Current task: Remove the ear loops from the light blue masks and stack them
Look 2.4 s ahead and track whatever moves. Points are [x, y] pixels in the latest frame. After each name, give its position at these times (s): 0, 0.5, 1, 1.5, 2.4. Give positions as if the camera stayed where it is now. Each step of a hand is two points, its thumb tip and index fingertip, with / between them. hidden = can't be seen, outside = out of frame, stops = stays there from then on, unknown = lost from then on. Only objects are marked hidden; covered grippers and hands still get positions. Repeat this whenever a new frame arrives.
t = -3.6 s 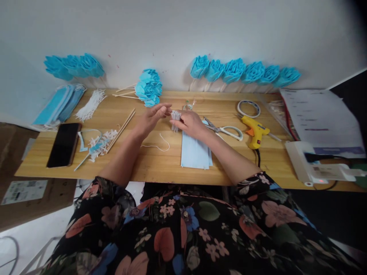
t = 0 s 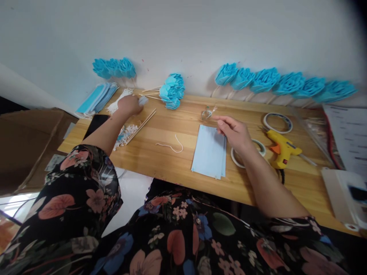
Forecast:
white ear loop string: [174, 149] [178, 151] [188, 145] [194, 137] [122, 79]
left hand: [142, 108]/[138, 105] [173, 142]/[172, 141] [188, 142]/[187, 145] [184, 138]/[186, 140] [114, 74]/[112, 74]
right hand: [217, 121]/[211, 119] [214, 123]/[208, 121] [195, 144]/[189, 126] [205, 134]/[202, 135] [208, 132]/[203, 132]

